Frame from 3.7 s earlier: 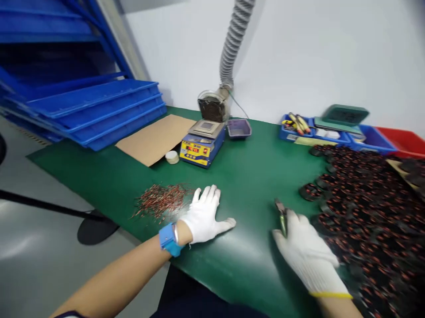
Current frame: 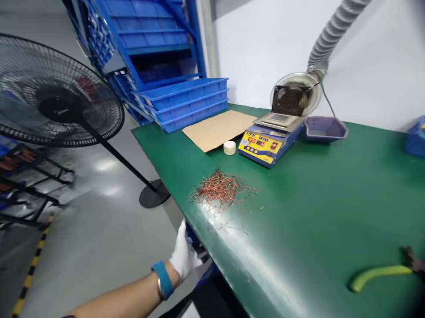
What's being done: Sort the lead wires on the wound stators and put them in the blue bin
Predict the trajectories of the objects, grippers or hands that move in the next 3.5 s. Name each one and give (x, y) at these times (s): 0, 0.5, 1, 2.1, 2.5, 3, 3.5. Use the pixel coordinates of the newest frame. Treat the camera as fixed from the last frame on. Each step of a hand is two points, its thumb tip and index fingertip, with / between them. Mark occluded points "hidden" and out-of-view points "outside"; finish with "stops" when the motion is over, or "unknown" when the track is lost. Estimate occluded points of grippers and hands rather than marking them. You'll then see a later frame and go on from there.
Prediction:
pile of copper wire clippings: (220, 188) (220, 188) (220, 188) (135, 205) (120, 221) stops
dark blue scrap bin: hidden (191, 253) (177, 230) (166, 227) (162, 225) (156, 221) (159, 222)

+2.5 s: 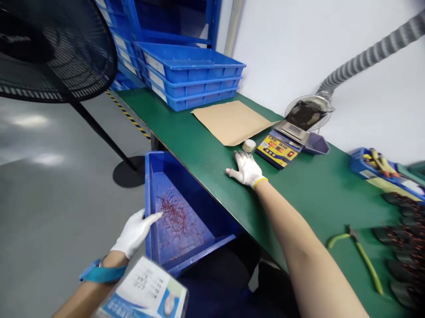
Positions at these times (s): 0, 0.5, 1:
dark blue scrap bin: (183, 212) (174, 208) (176, 209)
left hand: (162, 212)/(159, 211) (152, 209)/(149, 209) (157, 208)/(154, 205)
right hand: (226, 170)/(235, 152) (211, 198)/(220, 168) (206, 205)/(215, 175)

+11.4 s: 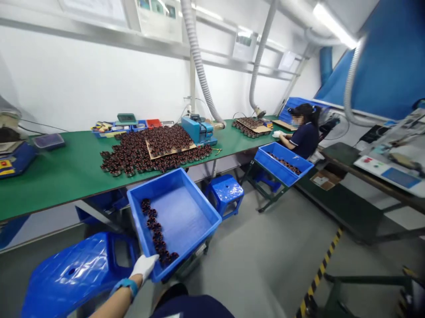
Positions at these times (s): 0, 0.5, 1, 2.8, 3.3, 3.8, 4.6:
blue bin with a row of stators: hidden (163, 224) (147, 230) stops
yellow-handled pliers: (218, 151) (218, 151) (218, 151) (230, 143) stops

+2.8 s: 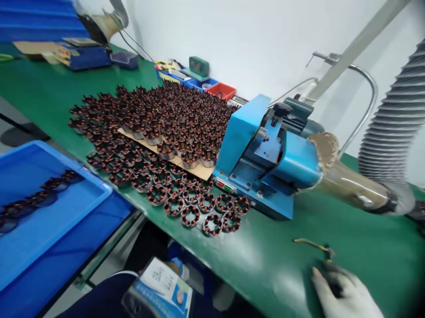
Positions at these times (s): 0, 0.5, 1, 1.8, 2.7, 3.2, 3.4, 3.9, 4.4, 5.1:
yellow-handled pliers: (323, 252) (330, 242) stops
small bunch of wound stators: (224, 212) (224, 212) (224, 212) (216, 219) (307, 266) stops
copper-wound stator: hidden hidden hidden hidden (252, 245) (252, 245) (252, 245) (243, 251) (222, 242) (264, 214)
right hand: (312, 269)/(321, 276) (327, 296)/(359, 291) (261, 299)/(289, 282) (209, 236)/(223, 206) (264, 309)/(313, 313) (256, 311)/(285, 311) outside (237, 288)/(261, 267) (204, 254)/(237, 234) (254, 221)/(277, 204)

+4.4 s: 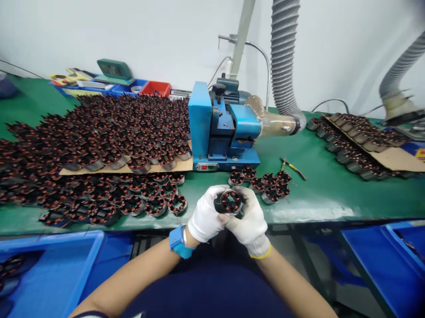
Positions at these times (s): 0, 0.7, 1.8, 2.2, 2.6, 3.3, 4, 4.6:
copper-wound stator: (230, 203) (245, 169) (243, 156) (242, 167) (243, 169) (237, 169) (233, 160) (234, 158)
left hand: (234, 212)/(226, 191) (254, 175)/(243, 157) (255, 161)/(241, 147) (255, 175)/(246, 158) (253, 181)/(247, 157) (244, 174)/(239, 156) (244, 162)/(233, 151) (246, 160)/(236, 149)
right hand: (223, 215)/(236, 189) (242, 174)/(249, 157) (243, 160)/(252, 147) (247, 188)/(256, 160) (256, 174)/(252, 162) (250, 153)/(244, 154) (246, 142)/(240, 145) (248, 141)/(243, 143)

